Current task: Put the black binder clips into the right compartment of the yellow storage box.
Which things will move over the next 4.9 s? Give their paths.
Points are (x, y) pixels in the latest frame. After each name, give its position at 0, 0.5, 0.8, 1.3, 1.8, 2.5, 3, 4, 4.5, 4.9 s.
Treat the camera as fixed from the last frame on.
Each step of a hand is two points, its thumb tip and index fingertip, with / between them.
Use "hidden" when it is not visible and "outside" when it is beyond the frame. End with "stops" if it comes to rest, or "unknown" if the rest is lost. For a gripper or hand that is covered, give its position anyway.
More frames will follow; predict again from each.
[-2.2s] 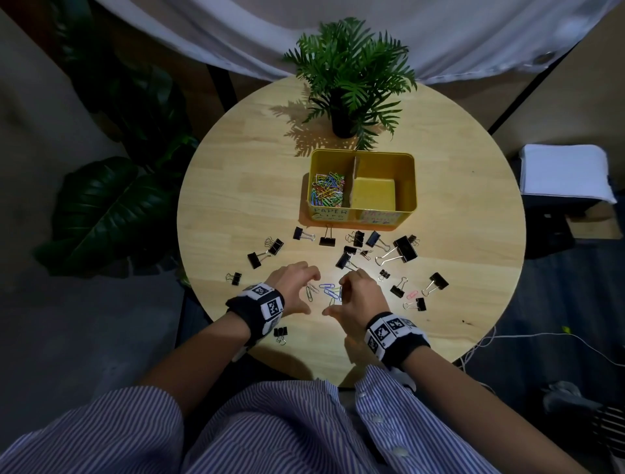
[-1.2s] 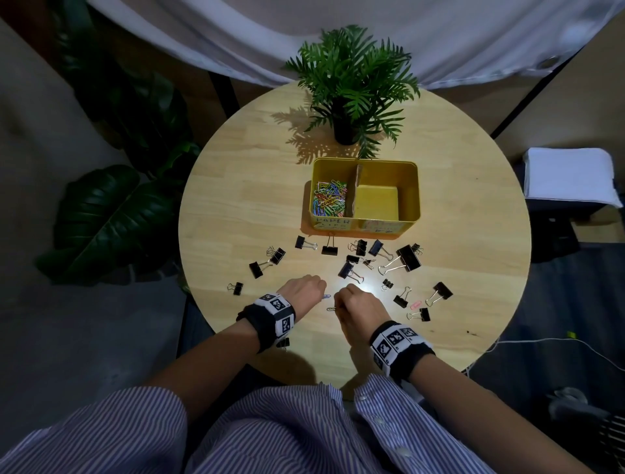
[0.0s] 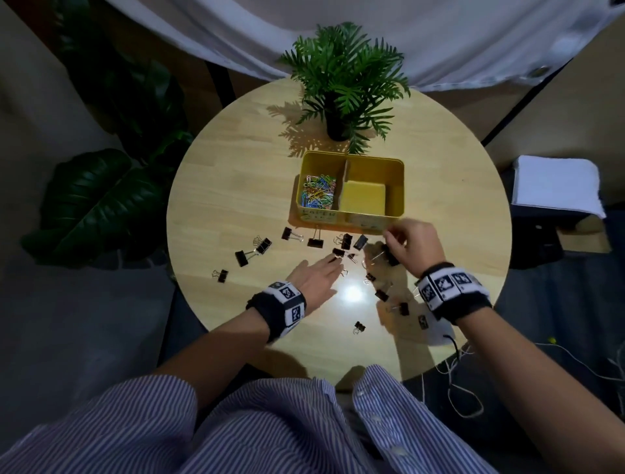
medium black binder clip: (423, 287) (423, 287) (423, 287) (423, 287) (423, 287) (423, 287) (423, 287) (423, 287) (422, 287) (370, 267)
medium black binder clip: (327, 262) (327, 262) (327, 262) (318, 265) (308, 267) (305, 267) (302, 267) (298, 278) stops
small black binder clip: (264, 331) (264, 331) (264, 331) (264, 331) (264, 331) (264, 331) (264, 331) (264, 331) (264, 331) (288, 284)
small black binder clip: (403, 309) (407, 312) (418, 321) (417, 328) (417, 328) (417, 328) (417, 328) (417, 328) (417, 328) (370, 304)
red paper clip: (397, 300) (397, 300) (397, 300) (394, 306) (389, 314) (383, 326) hidden hidden hidden hidden
left hand: (332, 287)/(339, 264) (372, 325)/(390, 296) (359, 319)/(367, 298) (326, 273)/(339, 247) (326, 280)/(327, 279) (335, 246)/(336, 238) (285, 189)/(286, 181) (304, 286)/(308, 249) (253, 350)/(254, 259) (273, 290)/(267, 247)
right hand: (385, 233)/(385, 233) (412, 318)/(409, 305) (413, 325)/(414, 315) (404, 305)/(402, 308) (399, 316)/(386, 318) (387, 322)/(391, 324) (352, 209)/(353, 209) (327, 295)/(316, 270) (400, 328)/(420, 262) (375, 277)/(380, 256)

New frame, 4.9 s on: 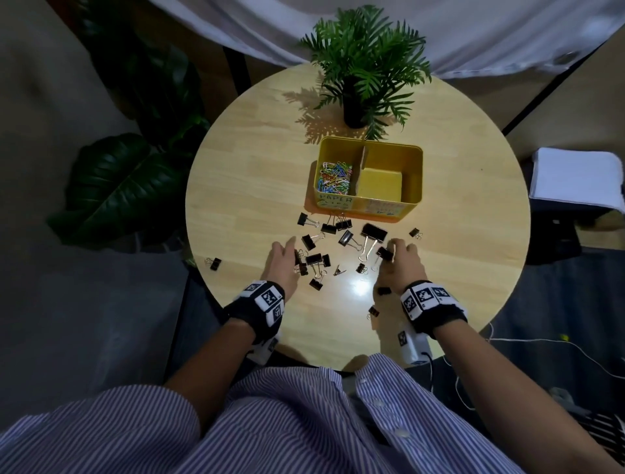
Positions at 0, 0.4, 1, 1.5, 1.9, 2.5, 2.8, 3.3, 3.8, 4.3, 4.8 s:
large black binder clip: (373, 233) (373, 233) (373, 233) (373, 233) (373, 233) (373, 233) (373, 233) (373, 233) (342, 244) (364, 254) (382, 246)
medium black binder clip: (385, 254) (374, 249) (374, 249) (374, 249) (371, 249) (375, 251) (404, 173) (397, 176) stops
medium black binder clip: (309, 242) (309, 242) (309, 242) (320, 235) (329, 229) hidden hidden hidden hidden hidden hidden
small black binder clip: (215, 264) (245, 259) (291, 253) hidden hidden hidden hidden hidden hidden hidden hidden
small black binder clip: (384, 290) (363, 284) (363, 284) (369, 274) (359, 272) hidden hidden hidden hidden hidden hidden
tiny black binder clip: (414, 233) (414, 232) (386, 248) (389, 241) hidden hidden hidden hidden hidden hidden hidden
left hand: (288, 273)/(283, 232) (258, 251)/(224, 242) (301, 291)/(293, 236) (332, 251)/(327, 238) (334, 291)/(320, 235) (323, 264)/(326, 240) (352, 237)/(356, 211) (268, 205)/(267, 190) (333, 255)/(331, 239) (321, 250)/(324, 242) (361, 175)/(363, 171)
right hand: (389, 264)/(395, 243) (415, 251)/(426, 224) (376, 327)/(393, 261) (373, 281)/(396, 222) (359, 289)/(372, 225) (369, 258)/(367, 251) (398, 181)/(406, 166) (390, 284)/(410, 255) (331, 264)/(352, 240) (361, 267)/(375, 246) (382, 257)/(395, 244)

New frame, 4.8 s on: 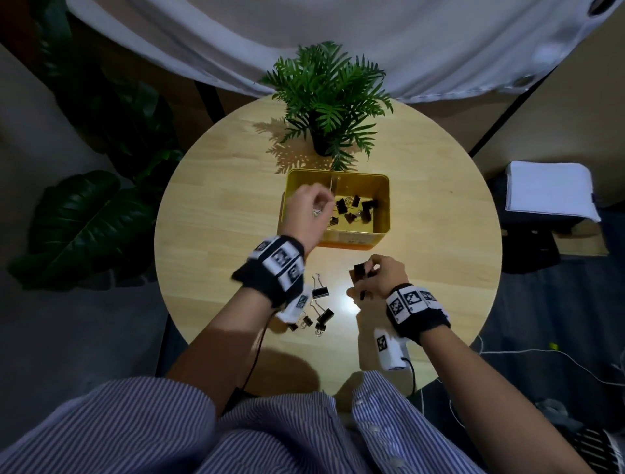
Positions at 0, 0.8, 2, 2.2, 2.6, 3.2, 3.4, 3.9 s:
left hand: (325, 212)/(327, 206) (310, 336)/(304, 300) (330, 210)/(326, 181) (303, 313)/(298, 266) (300, 310)/(296, 290) (271, 291)/(281, 291) (266, 283)/(273, 283) (352, 205)/(352, 200)
right hand: (355, 289)/(366, 275) (335, 347)/(330, 288) (383, 203)/(381, 197) (341, 286)/(348, 262) (324, 310)/(330, 287) (353, 225)/(362, 199) (310, 294)/(310, 277) (358, 257)/(359, 253)

